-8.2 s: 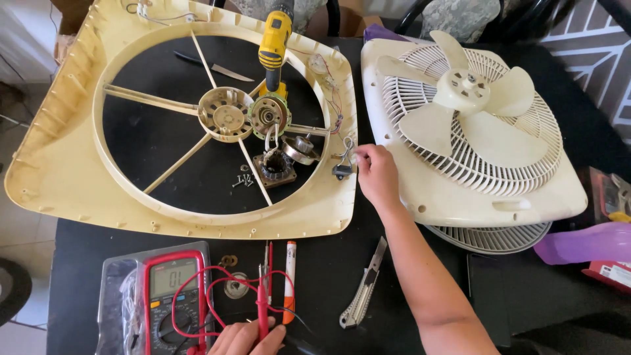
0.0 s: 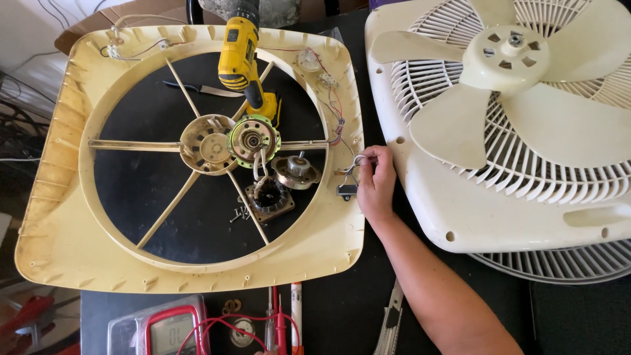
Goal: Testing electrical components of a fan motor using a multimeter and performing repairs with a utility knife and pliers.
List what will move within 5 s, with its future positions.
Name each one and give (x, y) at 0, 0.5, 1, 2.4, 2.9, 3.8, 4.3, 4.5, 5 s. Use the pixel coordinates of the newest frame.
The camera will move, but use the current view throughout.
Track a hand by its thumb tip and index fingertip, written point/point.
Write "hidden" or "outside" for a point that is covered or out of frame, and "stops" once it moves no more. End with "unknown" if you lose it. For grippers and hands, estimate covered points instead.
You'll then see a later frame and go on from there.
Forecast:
red multimeter probe: hidden hidden (292, 328) (303, 317) stops
right hand: (367, 156)/(364, 155) (380, 153)/(369, 152) (372, 155)/(365, 147) (367, 155)/(363, 156) (366, 156)/(363, 159) (365, 162)/(362, 161) (363, 161)/(362, 161) (363, 161)/(361, 161) (359, 156)/(356, 154)

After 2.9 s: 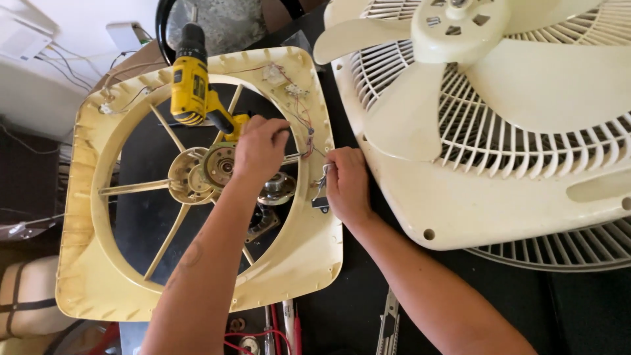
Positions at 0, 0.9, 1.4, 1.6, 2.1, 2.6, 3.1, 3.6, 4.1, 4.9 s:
left hand: (286, 135)/(286, 126) (313, 126)/(307, 116) (300, 121)/(301, 118) (296, 123)/(296, 122) (300, 125)/(297, 125) (298, 137)/(297, 133) (290, 144)/(295, 143) (308, 144)/(307, 141) (296, 140)/(301, 136) (287, 109)/(288, 103)

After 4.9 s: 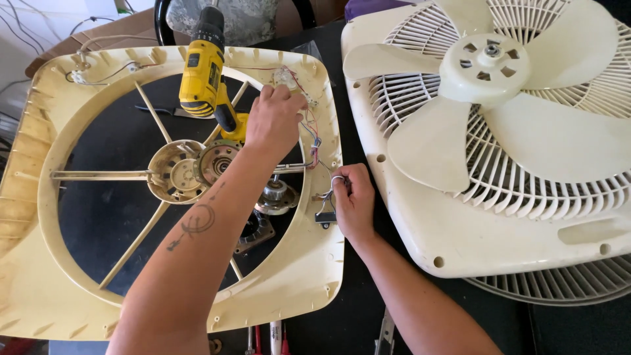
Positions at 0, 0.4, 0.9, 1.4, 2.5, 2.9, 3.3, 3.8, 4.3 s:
left hand: (299, 115)/(301, 109) (314, 120)/(317, 122) (314, 127)/(316, 131) (309, 126)/(313, 131) (263, 166)/(273, 169) (236, 190)/(233, 190) (199, 248)/(193, 249) outside outside

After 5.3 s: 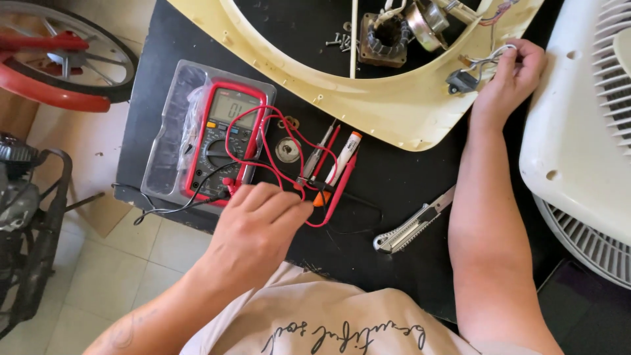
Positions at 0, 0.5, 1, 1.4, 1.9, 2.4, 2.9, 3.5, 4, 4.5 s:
silver utility knife: (414, 224) (414, 224) (424, 210) (431, 208) (286, 177) (238, 138) (257, 69) (342, 13) (348, 14) (348, 18)
left hand: (295, 212)/(310, 206) (272, 222)/(276, 212) (404, 250)/(405, 214) (408, 244)/(409, 229) (275, 207)/(280, 199) (243, 149)/(239, 152) (259, 54)/(263, 47) outside outside outside
right hand: (512, 52)/(511, 45) (506, 39)/(500, 33) (521, 40)/(508, 52) (493, 67)/(480, 69) (440, 61)/(435, 61) (396, 29)/outside (399, 29)/(399, 6) (396, 31)/(395, 18) stops

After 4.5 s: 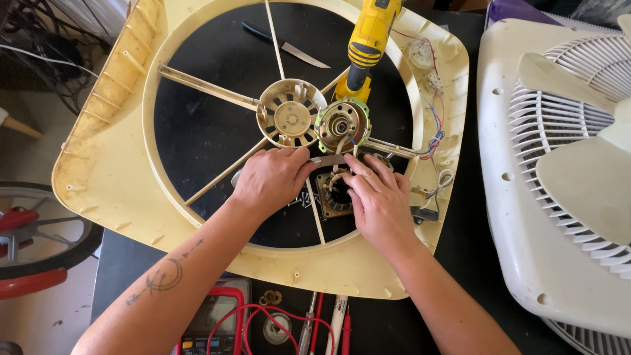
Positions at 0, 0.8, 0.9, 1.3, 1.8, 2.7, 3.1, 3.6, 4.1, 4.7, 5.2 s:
right hand: (350, 190)/(345, 179) (351, 192)/(345, 159) (352, 192)/(345, 157) (354, 192)/(345, 158) (356, 192)/(344, 164) (322, 217)/(347, 160) (323, 220)/(345, 162) (325, 220)/(346, 163) (325, 223)/(346, 163) stops

